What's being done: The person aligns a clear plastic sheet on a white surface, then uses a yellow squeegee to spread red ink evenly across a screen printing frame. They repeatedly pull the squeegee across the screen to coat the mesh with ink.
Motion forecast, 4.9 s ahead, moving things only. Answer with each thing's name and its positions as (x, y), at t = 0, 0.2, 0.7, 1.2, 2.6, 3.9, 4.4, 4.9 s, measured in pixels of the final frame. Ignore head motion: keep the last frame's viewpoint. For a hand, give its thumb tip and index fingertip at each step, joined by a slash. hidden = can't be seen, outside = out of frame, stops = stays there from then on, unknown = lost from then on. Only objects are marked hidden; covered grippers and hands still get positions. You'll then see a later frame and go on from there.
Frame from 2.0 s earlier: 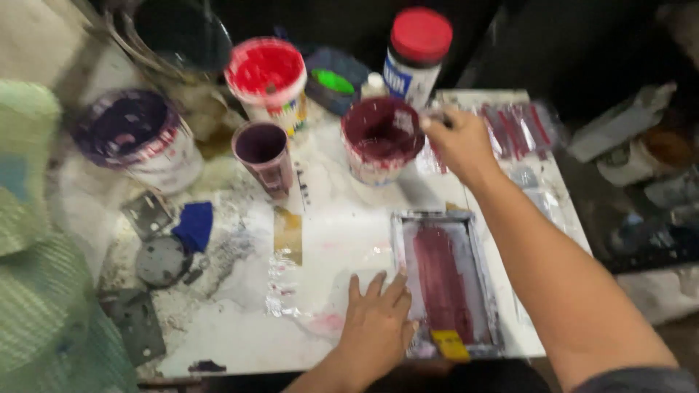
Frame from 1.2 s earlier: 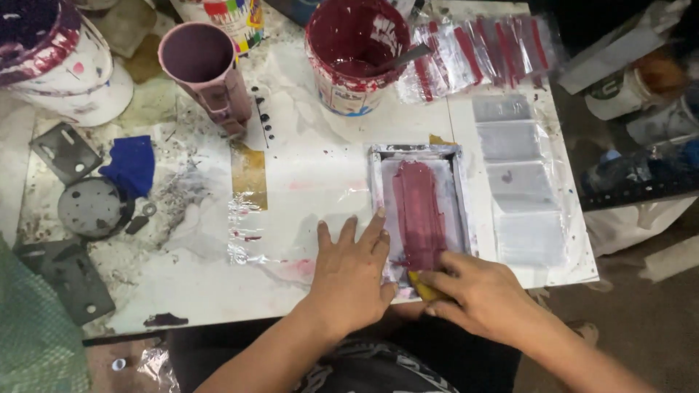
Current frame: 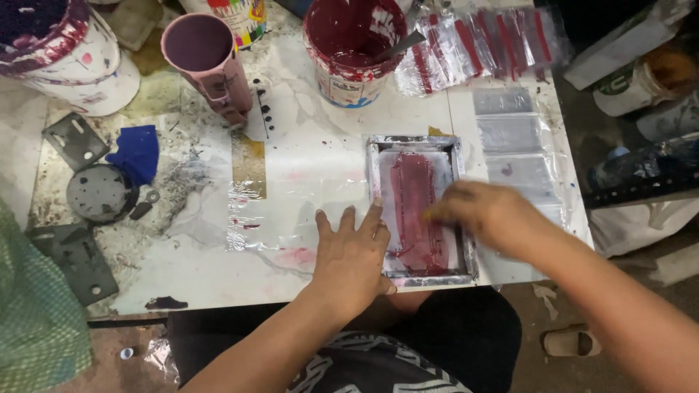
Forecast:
yellow squeegee: (429, 215) (438, 164) (419, 162) (420, 198) (409, 164) (410, 160) (417, 256) (412, 160)
right hand: (446, 221)/(436, 220) (448, 173)/(441, 165) (424, 165)/(423, 166) (428, 195)/(431, 194) (416, 167)/(420, 171) (418, 167)/(418, 165) (434, 263)/(422, 256) (418, 157)/(419, 156)

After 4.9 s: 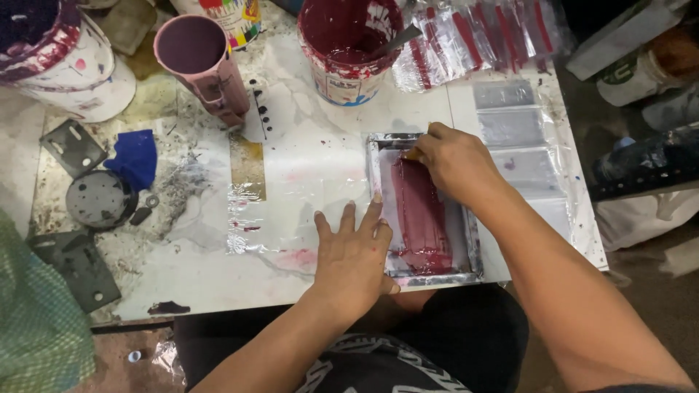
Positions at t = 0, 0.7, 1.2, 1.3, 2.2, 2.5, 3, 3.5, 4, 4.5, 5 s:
yellow squeegee: (413, 155) (421, 256) (433, 264) (438, 268) (373, 263) stops
screen printing frame: (423, 209) (423, 209) (423, 209) (423, 209) (423, 209) (423, 209) (423, 209) (424, 210) (509, 179) (487, 182) (385, 216)
left hand: (392, 288)/(384, 231) (395, 286)/(383, 228) (396, 287)/(383, 229) (395, 287)/(383, 229) (376, 254)/(349, 206) (349, 251)/(324, 209) (355, 264)/(321, 217) (357, 266)/(320, 218) (351, 262)/(319, 213) (353, 260)/(324, 213) (351, 252)/(335, 246)
right hand: (419, 152)/(420, 151) (447, 268)/(436, 265) (436, 279)/(435, 270) (432, 287)/(432, 268) (469, 243)/(481, 237) (464, 244)/(481, 235) (467, 244)/(481, 235) (471, 242)/(484, 235) (544, 231)/(563, 226) (527, 232)/(544, 230) (438, 251)/(451, 239)

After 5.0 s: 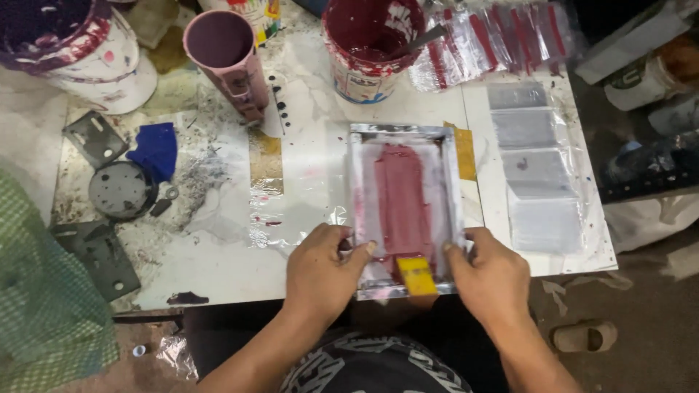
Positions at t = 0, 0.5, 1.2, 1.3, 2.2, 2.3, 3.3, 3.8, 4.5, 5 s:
screen printing frame: (405, 210) (374, 203) (367, 198) (366, 199) (372, 202) (374, 202) (394, 196) (395, 194) (392, 197) (405, 192)
clear plastic sheet: (311, 213) (311, 213) (296, 192) (295, 192) (301, 195) (303, 195) (310, 201) stops
left hand: (368, 245)/(351, 240) (329, 239)/(316, 233) (322, 232)/(310, 228) (322, 231)/(310, 227) (330, 231)/(315, 225) (332, 231)/(318, 226) (354, 228)/(340, 224) stops
right hand: (452, 246)/(465, 235) (434, 245)/(442, 225) (476, 233)/(454, 205) (479, 235)/(451, 207) (483, 224)/(464, 201) (480, 222)/(464, 200) (486, 228)/(466, 203) (488, 227)/(475, 201) (452, 262)/(463, 245) (455, 261)/(464, 244)

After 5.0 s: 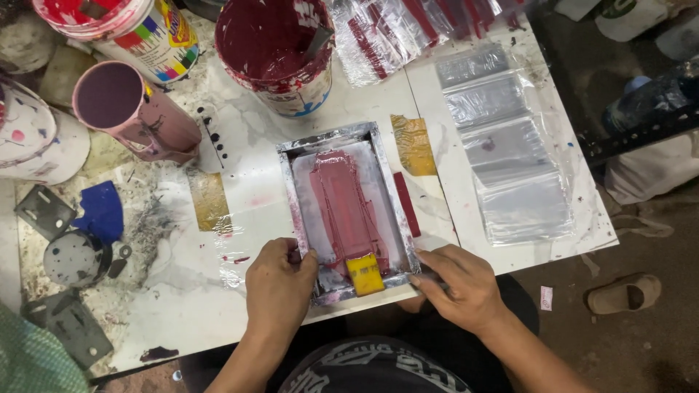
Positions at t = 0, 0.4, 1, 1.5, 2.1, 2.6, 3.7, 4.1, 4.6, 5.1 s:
left hand: (310, 253)/(298, 248) (311, 253)/(298, 248) (311, 254)/(299, 248) (313, 257)/(301, 252) (314, 260)/(302, 254) (314, 260)/(302, 254) (314, 262)/(302, 265) (318, 261)/(303, 264) (326, 264)/(304, 230) (345, 307)/(309, 228)
right hand: (414, 275)/(420, 255) (414, 275)/(420, 254) (414, 274)/(420, 255) (416, 276)/(422, 259) (416, 278)/(424, 261) (418, 276)/(424, 261) (416, 275)/(419, 260) (416, 275)/(417, 261) (416, 270)/(411, 264) (386, 292)/(387, 265)

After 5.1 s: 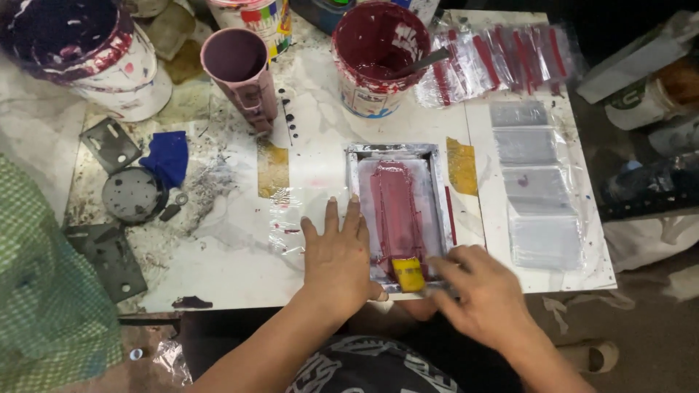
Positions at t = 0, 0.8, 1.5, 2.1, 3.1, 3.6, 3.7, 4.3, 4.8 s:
yellow squeegee: (408, 274) (405, 176) (398, 250) (399, 175) (393, 182) (407, 271) (411, 273) (393, 176) (398, 247)
right hand: (430, 286)/(434, 263) (415, 183)/(417, 177) (414, 251)/(412, 253) (407, 177)/(409, 176) (402, 185)/(404, 186) (424, 279)/(417, 276) (424, 277)/(421, 273) (404, 173)/(405, 170) (413, 253)/(408, 252)

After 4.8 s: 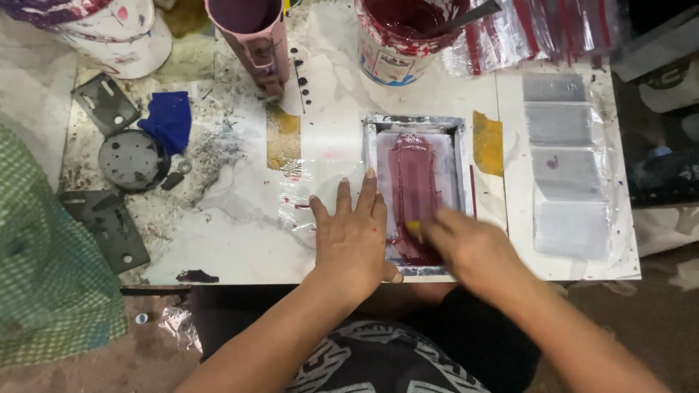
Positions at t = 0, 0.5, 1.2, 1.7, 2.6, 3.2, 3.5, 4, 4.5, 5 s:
yellow squeegee: (415, 228) (423, 151) (416, 144) (421, 133) (414, 252) (417, 148) (410, 171) (417, 255) (419, 146) (419, 145)
right hand: (433, 236)/(426, 234) (432, 154)/(431, 150) (428, 143)/(422, 138) (432, 138)/(428, 129) (415, 284)/(421, 255) (426, 150)/(427, 146) (420, 175)/(421, 177) (428, 265)/(432, 264) (431, 148)/(429, 144) (427, 147)/(426, 145)

